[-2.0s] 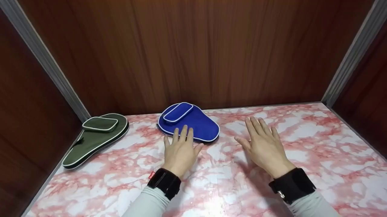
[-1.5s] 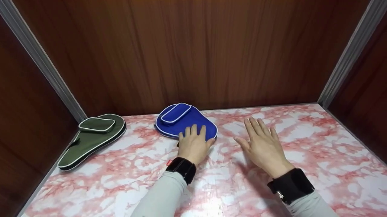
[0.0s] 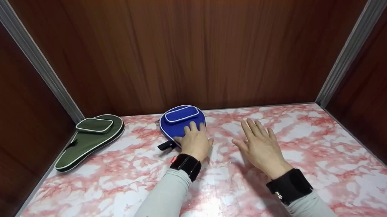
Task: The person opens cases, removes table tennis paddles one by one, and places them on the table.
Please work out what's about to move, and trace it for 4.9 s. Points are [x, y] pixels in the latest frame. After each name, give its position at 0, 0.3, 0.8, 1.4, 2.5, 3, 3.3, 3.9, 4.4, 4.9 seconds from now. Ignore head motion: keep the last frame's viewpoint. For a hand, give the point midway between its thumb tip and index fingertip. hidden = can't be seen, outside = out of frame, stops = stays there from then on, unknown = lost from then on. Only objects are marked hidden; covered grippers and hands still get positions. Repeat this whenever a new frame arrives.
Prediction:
blue paddle case: [184, 125] [184, 126] [188, 131] [197, 148] [201, 166] [202, 171] stops
left hand: [211, 129] [206, 132] [197, 140] [195, 160] [192, 163] [219, 170] [213, 176] stops

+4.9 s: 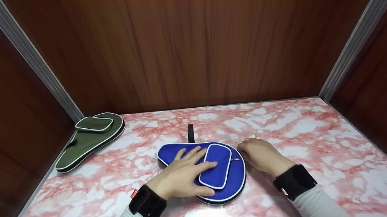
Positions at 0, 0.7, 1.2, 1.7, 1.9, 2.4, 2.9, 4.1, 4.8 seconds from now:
blue paddle case: [206, 169] [206, 170] [206, 170] [206, 170] [205, 172] [205, 169] [205, 169] [206, 164] [208, 160]
right hand: [244, 154] [249, 157] [253, 162] [253, 165] [253, 164] [252, 160] [255, 164] [255, 167] [254, 160]

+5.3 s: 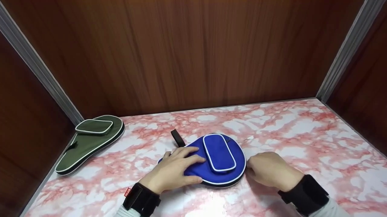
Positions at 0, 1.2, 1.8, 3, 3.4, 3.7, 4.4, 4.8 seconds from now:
blue paddle case: [208, 161] [214, 155] [214, 154] [214, 154] [210, 156] stops
left hand: [207, 167] [216, 171] [216, 171] [217, 170] [222, 174] stops
right hand: [253, 171] [256, 153] [256, 157] [242, 173] [241, 158] [238, 154] [237, 159] [237, 166]

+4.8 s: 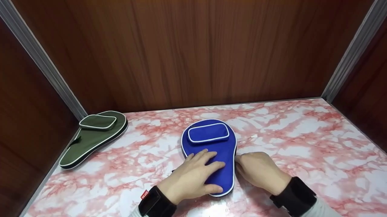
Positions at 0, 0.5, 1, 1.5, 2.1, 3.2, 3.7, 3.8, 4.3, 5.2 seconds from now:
blue paddle case: [211, 153] [211, 153] [211, 153] [209, 150] [209, 150] [200, 156] stops
right hand: [241, 164] [241, 171] [239, 173] [245, 162] [249, 169] [254, 163] [255, 171] [255, 174] [251, 183] [240, 186]

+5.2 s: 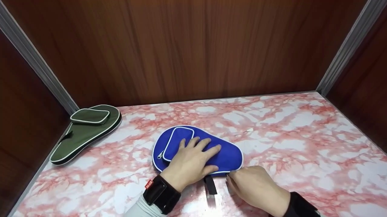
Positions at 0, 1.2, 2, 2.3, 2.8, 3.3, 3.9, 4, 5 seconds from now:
blue paddle case: [194, 153] [202, 145] [206, 143] [206, 141] [204, 138] [200, 138] [194, 143] [192, 143] [185, 143]
red table tennis paddle: hidden hidden hidden hidden [216, 134] [216, 134] [216, 134] [216, 134] [207, 134]
left hand: [222, 154] [215, 152] [225, 149] [218, 145] [210, 145] [198, 143] [181, 151] [178, 152] [169, 159]
right hand: [236, 179] [235, 170] [242, 146] unknown

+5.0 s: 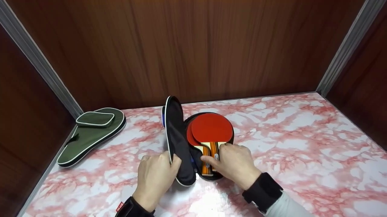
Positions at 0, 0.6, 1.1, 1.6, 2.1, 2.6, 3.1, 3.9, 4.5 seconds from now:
red table tennis paddle: [213, 134] [209, 134] [210, 132] [230, 122] [270, 113] [286, 111] stops
right hand: [216, 158] [225, 152] [229, 148] [249, 140] [286, 128] [301, 128] [304, 127] [302, 130] [288, 126]

